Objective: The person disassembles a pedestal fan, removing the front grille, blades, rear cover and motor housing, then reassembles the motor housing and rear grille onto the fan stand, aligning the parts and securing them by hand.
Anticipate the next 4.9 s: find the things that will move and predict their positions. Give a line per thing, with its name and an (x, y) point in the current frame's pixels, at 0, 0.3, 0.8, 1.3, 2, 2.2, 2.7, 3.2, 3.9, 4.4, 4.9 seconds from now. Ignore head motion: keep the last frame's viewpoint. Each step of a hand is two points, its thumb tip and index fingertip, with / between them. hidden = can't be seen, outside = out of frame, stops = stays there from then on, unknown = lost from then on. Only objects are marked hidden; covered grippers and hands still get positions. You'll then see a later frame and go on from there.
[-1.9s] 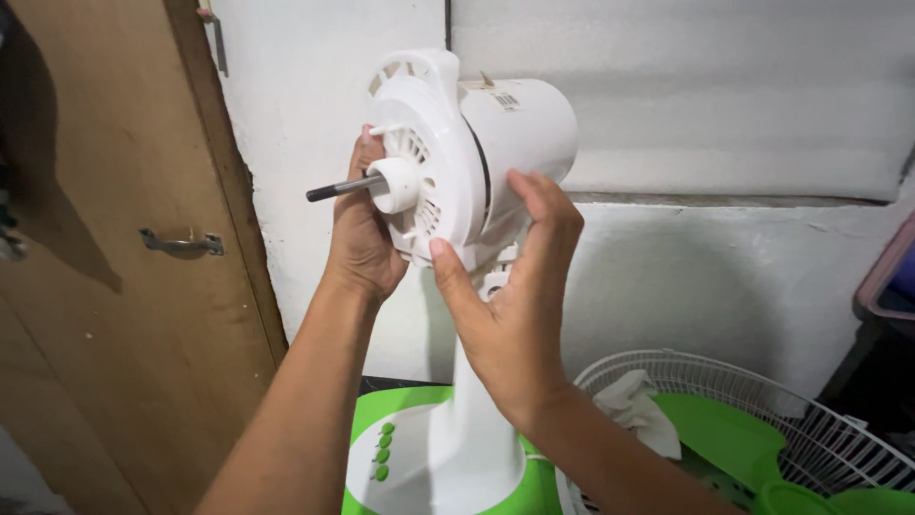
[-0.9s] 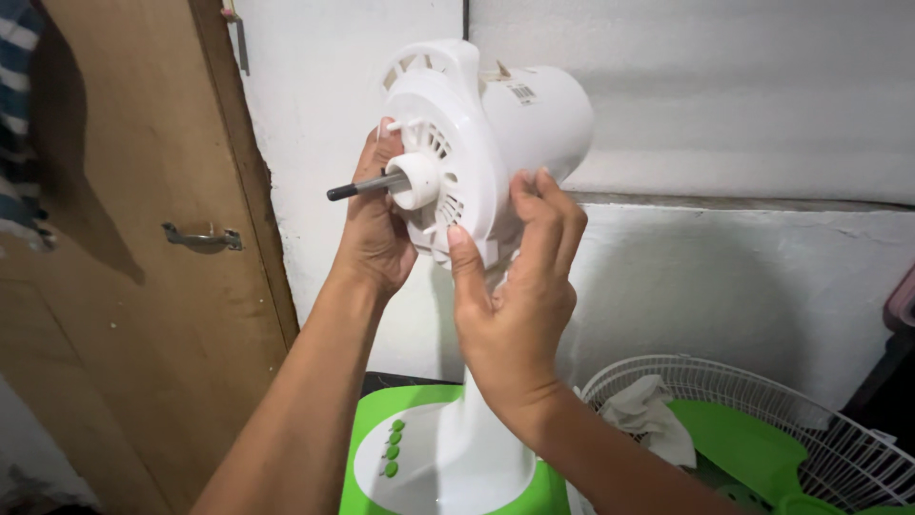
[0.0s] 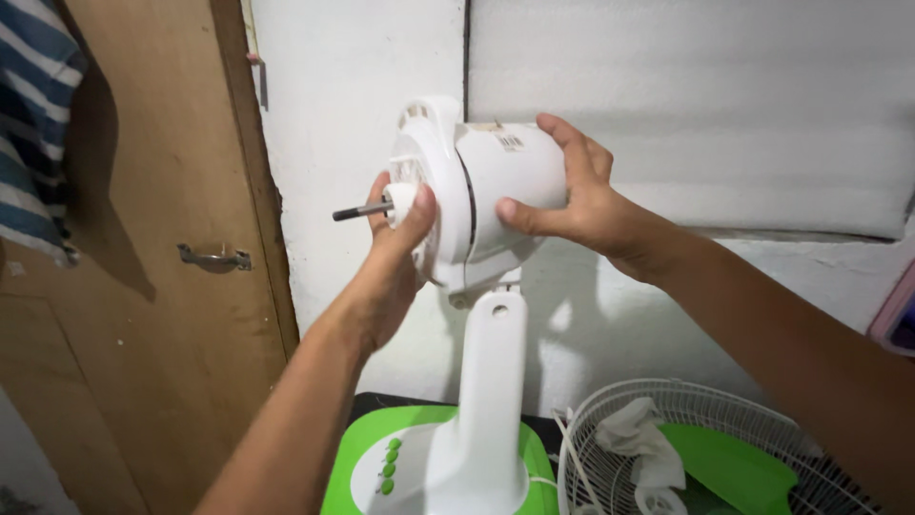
white and green fan body: (493, 343) (494, 344) (495, 346) (491, 348) (485, 349) (484, 347) (487, 347) (489, 346) (478, 357) (459, 359) (437, 364)
white vented motor front cover: (426, 193) (421, 191) (422, 185) (430, 186) (429, 190) (431, 189) (431, 191) (430, 187) (428, 194) (421, 197) (448, 206)
left hand: (419, 188)/(379, 179) (436, 173)/(387, 164) (441, 179)/(411, 151) (442, 197)/(386, 175) (430, 278)/(403, 216) (391, 245)/(423, 224) (404, 240)/(434, 228) (364, 278)/(406, 274) (392, 375)/(394, 347) outside/(528, 506) (520, 501)/(513, 464)
right hand: (506, 208)/(548, 123) (483, 216)/(546, 126) (478, 220)/(551, 125) (468, 212)/(555, 120) (445, 225)/(526, 135) (448, 224)/(528, 140) (443, 229)/(528, 152) (453, 356)/(546, 299) (457, 361)/(479, 306) (453, 368)/(454, 307) (459, 364)/(414, 326)

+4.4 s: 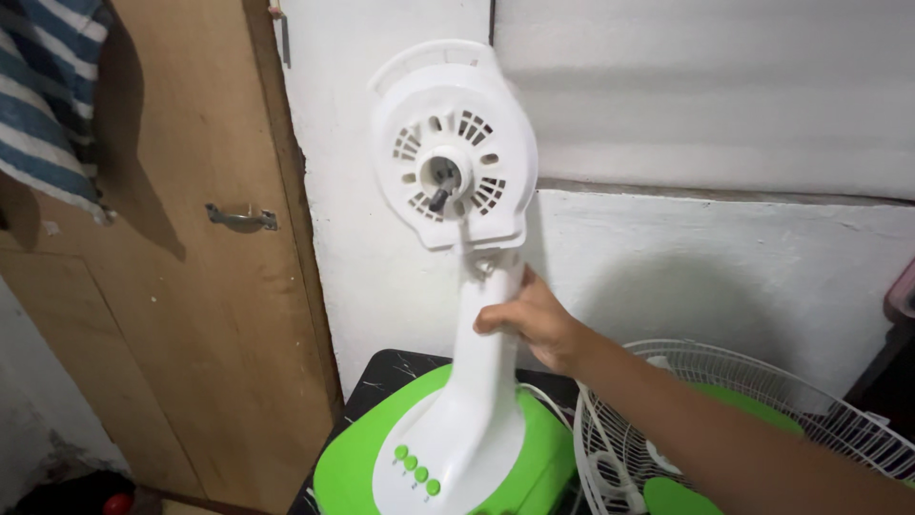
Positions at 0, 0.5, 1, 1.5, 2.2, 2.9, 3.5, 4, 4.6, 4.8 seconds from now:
white and green fan body: (488, 315) (465, 320) (461, 308) (474, 326) (474, 326) (463, 317) (459, 309) (479, 321) (471, 322) (470, 323)
white vented motor front cover: (450, 154) (477, 164) (476, 164) (483, 165) (479, 163) (478, 162) (501, 157) (493, 158) stops
left hand: (549, 504)/(548, 455) (544, 449)/(536, 415) (412, 98)/(408, 69) (439, 72)/(472, 90) (454, 235)/(353, 159) (338, 144)/(362, 163) (371, 81)/(435, 80) (354, 137)/(431, 128) (467, 210)/(372, 175) (466, 219)/(367, 178)
right hand: (481, 324)/(480, 266) (487, 320)/(442, 285) (523, 107)/(475, 118) (522, 104)/(468, 106) (527, 214)/(528, 166) (482, 237)/(587, 129) (433, 228)/(558, 116) (460, 254)/(568, 157) (510, 221)/(525, 167) (525, 213)/(508, 159)

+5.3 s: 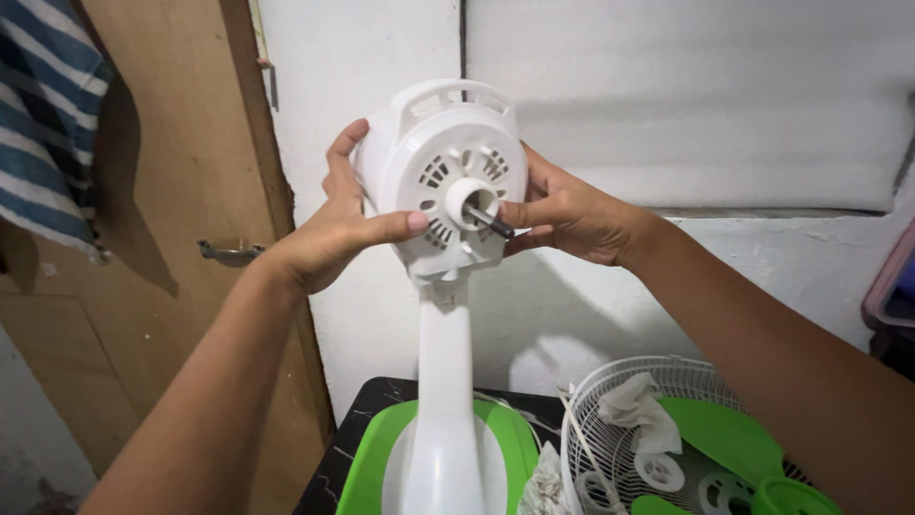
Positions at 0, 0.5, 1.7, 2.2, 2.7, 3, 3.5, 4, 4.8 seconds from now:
white and green fan body: (445, 346) (442, 338) (422, 306) (417, 322) (418, 315) (417, 316) (419, 310) (423, 308) (426, 297)
white vented motor front cover: (457, 186) (459, 184) (408, 142) (384, 162) (388, 158) (394, 160) (404, 157) (398, 157) (430, 143)
left hand: (418, 227)/(346, 124) (428, 225)/(363, 123) (366, 146)/(399, 133) (312, 151)/(377, 128) (340, 115)/(375, 104) (351, 120)/(367, 96) (361, 113)/(377, 92) (354, 110)/(379, 97) (367, 80)/(414, 98)
right hand: (496, 210)/(477, 146) (516, 155)/(474, 132) (445, 74)/(432, 120) (441, 82)/(409, 76) (431, 68)/(388, 77) (426, 64)/(383, 86) (427, 68)/(400, 84) (411, 69)/(393, 78) (442, 62)/(413, 88)

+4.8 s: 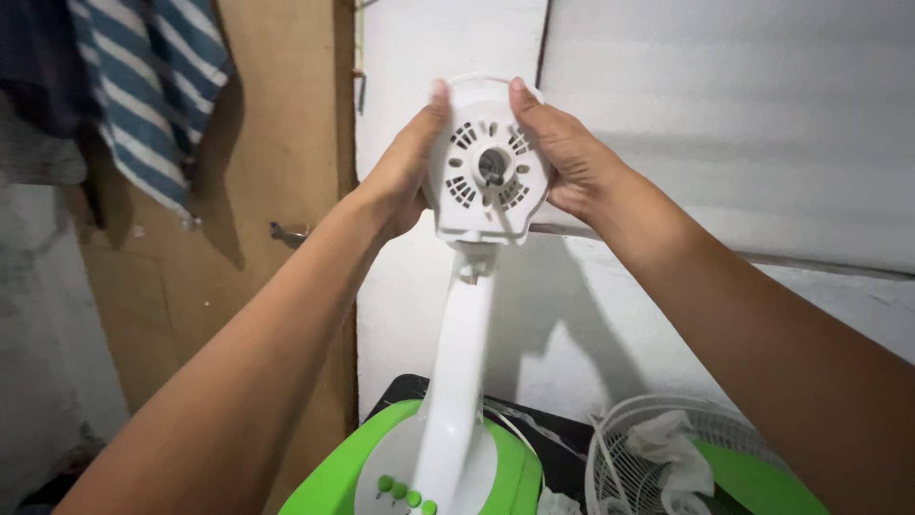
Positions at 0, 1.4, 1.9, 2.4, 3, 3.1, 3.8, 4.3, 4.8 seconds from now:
white vented motor front cover: (490, 160) (470, 165) (452, 169) (453, 175) (447, 183) (448, 186) (453, 180) stops
left hand: (436, 90)/(479, 114) (434, 109)/(452, 122) (409, 116)/(436, 128) (409, 123)/(435, 130) (390, 152)/(398, 152) (394, 164)/(399, 153) (402, 168)/(426, 164) (414, 158)/(423, 148) (413, 158)/(413, 144)
right hand: (516, 79)/(480, 104) (500, 96)/(481, 114) (473, 98)/(467, 114) (474, 133)/(464, 121) (475, 154)/(482, 124) (474, 168)/(487, 125) (475, 184)/(508, 134) (480, 165)/(502, 105) (484, 166)/(502, 119)

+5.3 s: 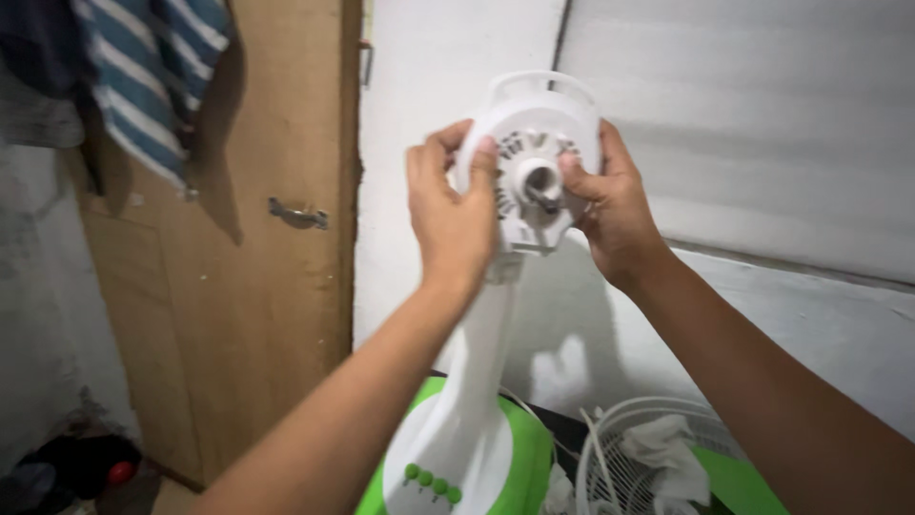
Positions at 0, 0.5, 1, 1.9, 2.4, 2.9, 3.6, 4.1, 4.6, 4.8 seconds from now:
white vented motor front cover: (532, 167) (510, 172) (498, 171) stops
left hand: (487, 148)/(465, 132) (471, 128)/(475, 118) (452, 126)/(464, 120) stops
right hand: (560, 153)/(563, 116) (547, 129)/(541, 105) (527, 128)/(522, 101) (527, 127)/(519, 104) (531, 120)/(519, 101) (529, 122)/(522, 102) (622, 243)/(598, 240) (735, 487)/(721, 472) outside/(664, 495) outside/(660, 498)

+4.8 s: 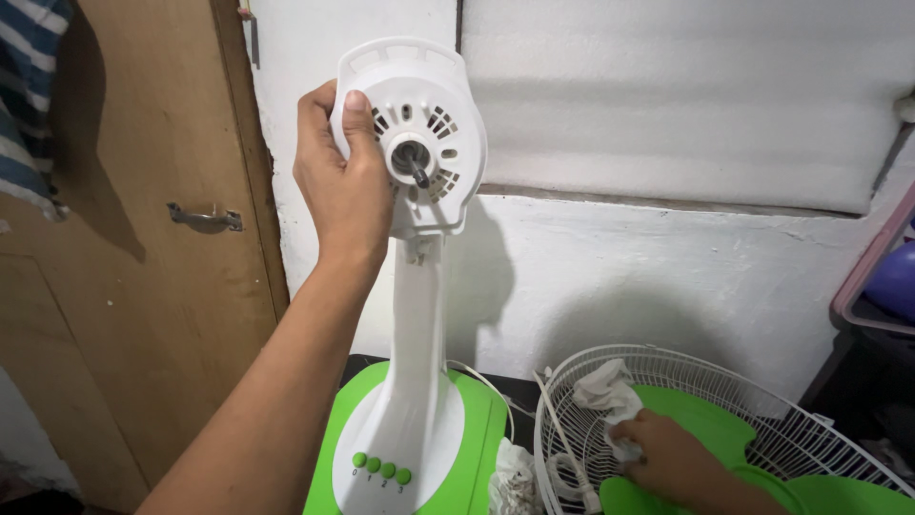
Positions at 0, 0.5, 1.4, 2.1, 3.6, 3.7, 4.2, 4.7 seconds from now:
white plastic ring nut: (625, 448) (622, 449) (681, 483) (594, 440) (604, 433) (598, 435) (599, 429) (597, 422)
right hand: (621, 472)/(612, 434) (623, 464)/(608, 434) (695, 495)/(684, 468) (605, 454)/(599, 439) (615, 452)/(605, 426) (613, 452)/(601, 426) (603, 446)/(596, 423) (599, 435)/(587, 411)

